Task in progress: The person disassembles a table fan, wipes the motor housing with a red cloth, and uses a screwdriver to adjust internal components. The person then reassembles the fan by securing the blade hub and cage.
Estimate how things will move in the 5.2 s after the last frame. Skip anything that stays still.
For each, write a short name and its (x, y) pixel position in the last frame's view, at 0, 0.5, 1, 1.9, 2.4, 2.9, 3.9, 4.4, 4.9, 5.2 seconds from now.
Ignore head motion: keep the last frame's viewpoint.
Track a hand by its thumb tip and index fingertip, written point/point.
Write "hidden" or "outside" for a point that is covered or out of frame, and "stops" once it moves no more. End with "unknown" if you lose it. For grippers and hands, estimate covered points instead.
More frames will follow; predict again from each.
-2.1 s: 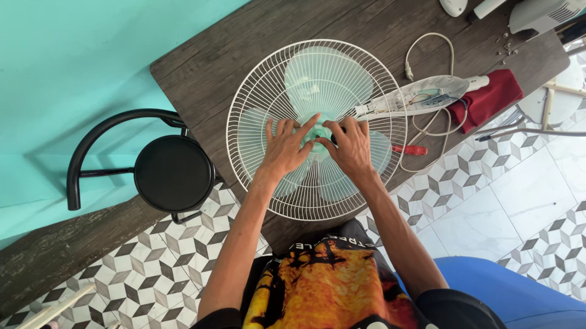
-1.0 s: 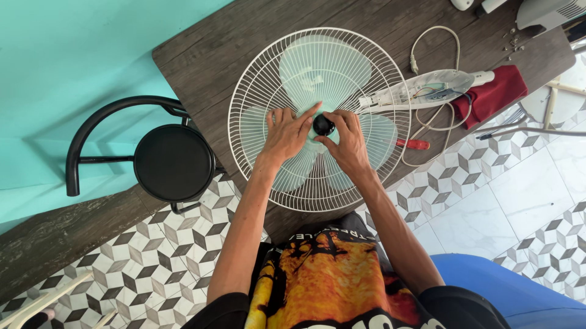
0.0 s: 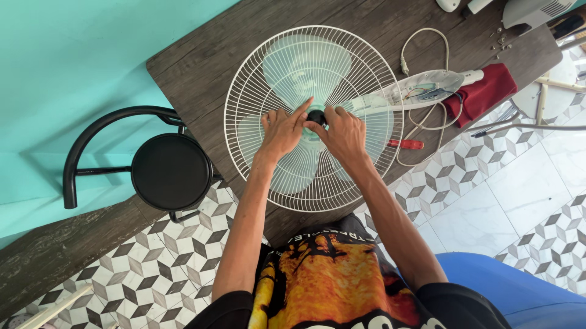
right hand: (306, 128)/(330, 123) (316, 127)/(318, 111) (311, 128)/(334, 128) (316, 124)/(333, 116) (311, 125)/(327, 115) (320, 126)/(322, 114) (316, 126)/(317, 109) (306, 113)/(326, 124) (320, 123)/(324, 106) (306, 123)/(325, 116)

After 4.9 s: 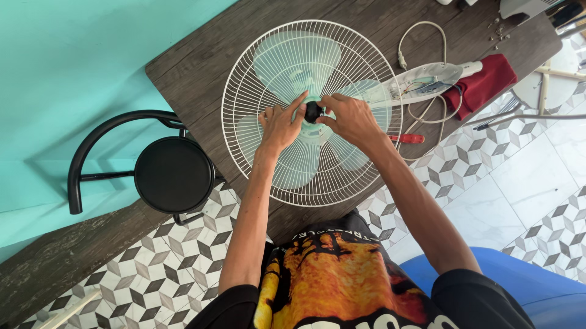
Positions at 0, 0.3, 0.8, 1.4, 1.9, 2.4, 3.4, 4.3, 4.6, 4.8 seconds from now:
right hand: (317, 122)/(320, 105) (302, 122)/(322, 114) (314, 119)/(325, 106) (315, 127)/(316, 111) (309, 108)/(329, 125) (315, 122)/(326, 113) (309, 120)/(328, 112) (322, 130)/(346, 98) (312, 126)/(336, 100) (312, 125)/(318, 106)

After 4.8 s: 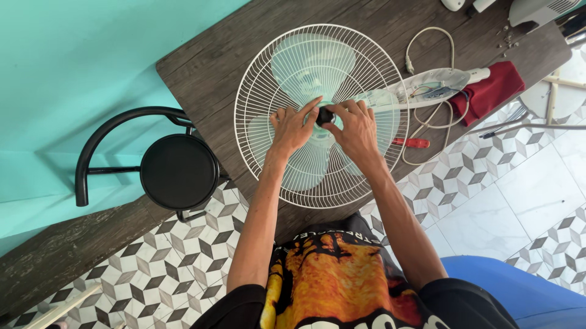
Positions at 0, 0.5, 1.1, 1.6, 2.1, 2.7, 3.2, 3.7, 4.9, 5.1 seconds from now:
white table fan with green blades: (340, 112) (340, 112) (338, 112) (338, 111) (332, 113) (330, 113) (326, 113) (326, 112) (378, 107) (393, 99)
black round blade knob: (325, 116) (326, 115) (319, 115) (322, 114) (316, 112) (319, 112) (314, 117) (313, 117) (362, 131) (362, 131)
left hand: (315, 110)/(321, 99) (313, 109)/(320, 100) (307, 105)/(319, 101) (306, 104)/(319, 102) (303, 105)/(316, 102) (304, 104)/(316, 103) (302, 109)/(310, 105) (305, 111)/(314, 109) (370, 139)/(360, 125) (401, 137)/(386, 123)
right hand: (323, 126)/(330, 107) (326, 124)/(332, 105) (311, 119)/(331, 117) (323, 127)/(319, 108) (307, 114)/(324, 111) (310, 123)/(321, 112) (310, 120)/(324, 114) (307, 128)/(318, 121) (464, 126)/(460, 119) (507, 93)/(508, 90)

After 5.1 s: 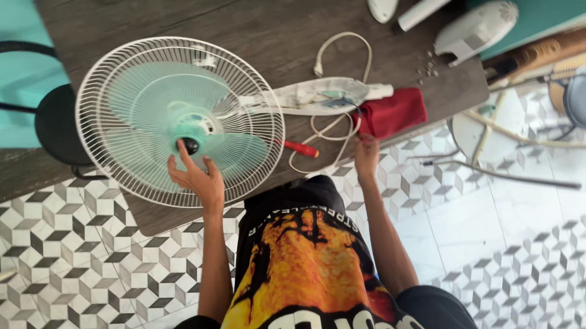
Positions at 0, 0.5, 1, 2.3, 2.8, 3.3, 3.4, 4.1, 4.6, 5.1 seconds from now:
white table fan with green blades: (206, 119) (231, 124) (195, 119) (196, 122) (194, 120) (192, 126) (193, 125) stops
red cloth: (392, 113) (384, 130) (385, 142) (361, 121) (352, 119) (379, 127) (367, 138) (316, 145) (313, 146) (299, 126)
left hand: (206, 160)/(179, 144) (312, 144)/(305, 133) (299, 120)/(292, 122) (288, 122)/(290, 116) (286, 124)/(288, 118) (276, 127)/(280, 123) (277, 126)/(282, 124) (273, 135)/(293, 122) (276, 137)/(294, 122) (282, 130)/(287, 119)
right hand: (358, 138)/(363, 135) (405, 128)/(409, 129) (406, 119)/(411, 116) (323, 118)/(322, 101) (314, 121)/(320, 114) (372, 123)/(373, 105) (363, 139)/(361, 120) (296, 130)/(301, 127) (292, 132)/(296, 129) (275, 115)/(278, 111)

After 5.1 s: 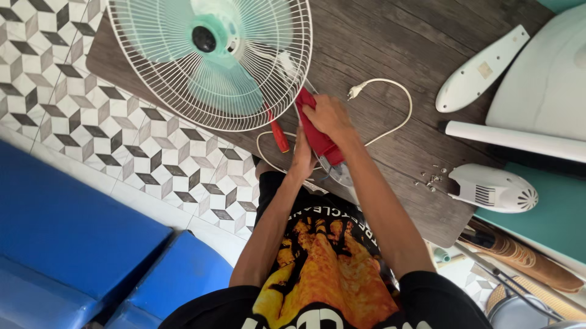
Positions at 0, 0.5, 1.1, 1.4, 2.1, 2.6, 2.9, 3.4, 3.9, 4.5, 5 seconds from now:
red cloth: (318, 131) (336, 131) (359, 162) (335, 156) (332, 83) (334, 159) (330, 86) (340, 156) (339, 134) (349, 178) (341, 185)
left hand: (300, 124)/(313, 117) (299, 124)/(322, 125) (294, 117)/(312, 119) (308, 117)/(299, 118) (313, 113)/(304, 114) (303, 109)/(314, 114) (304, 112)/(323, 123) (298, 109)/(322, 119) (314, 119)/(327, 126) (319, 128)/(318, 128) (313, 124)/(303, 115)
right hand: (305, 106)/(311, 105) (324, 113)/(331, 115) (343, 170)/(363, 150) (327, 170)/(338, 149) (320, 59)/(323, 41) (332, 163)/(335, 145) (320, 59)/(329, 49) (337, 154)/(341, 145) (338, 123)/(348, 112) (350, 172)/(359, 167) (339, 183)/(350, 173)

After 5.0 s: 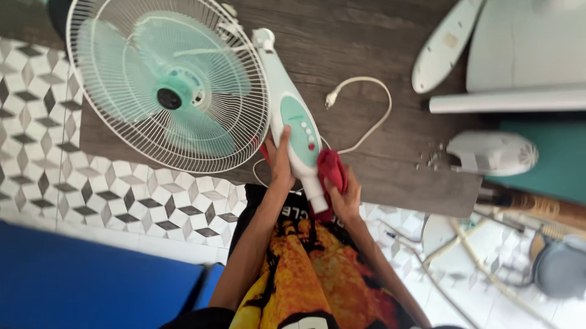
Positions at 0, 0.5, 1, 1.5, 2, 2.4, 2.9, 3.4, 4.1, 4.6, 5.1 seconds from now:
white table fan with green blades: (196, 93) (203, 79) (213, 77) (214, 89) (214, 91) (206, 87) (203, 84) (197, 84) (202, 90) (209, 90) (215, 94)
red cloth: (331, 178) (315, 97) (325, 108) (313, 79) (302, 76) (320, 99) (311, 97) (330, 169) (339, 177) (356, 206) (349, 183)
left hand: (288, 129)/(277, 124) (294, 116)/(283, 112) (303, 113)/(288, 112) (299, 129)/(300, 129) (299, 124)/(290, 126) (298, 120)/(287, 119) (292, 114)/(281, 112) (295, 114)/(278, 115) (299, 113)/(281, 112) (290, 113)/(297, 113) (312, 121)/(308, 124)
right hand: (328, 177)/(335, 164) (305, 86)/(307, 73) (318, 101)/(316, 84) (306, 70)/(301, 63) (282, 57)/(278, 46) (313, 90)/(308, 83) (291, 82)/(296, 74) (324, 171)/(326, 154) (329, 188)/(337, 169) (353, 190)/(359, 179) (363, 158)/(357, 161)

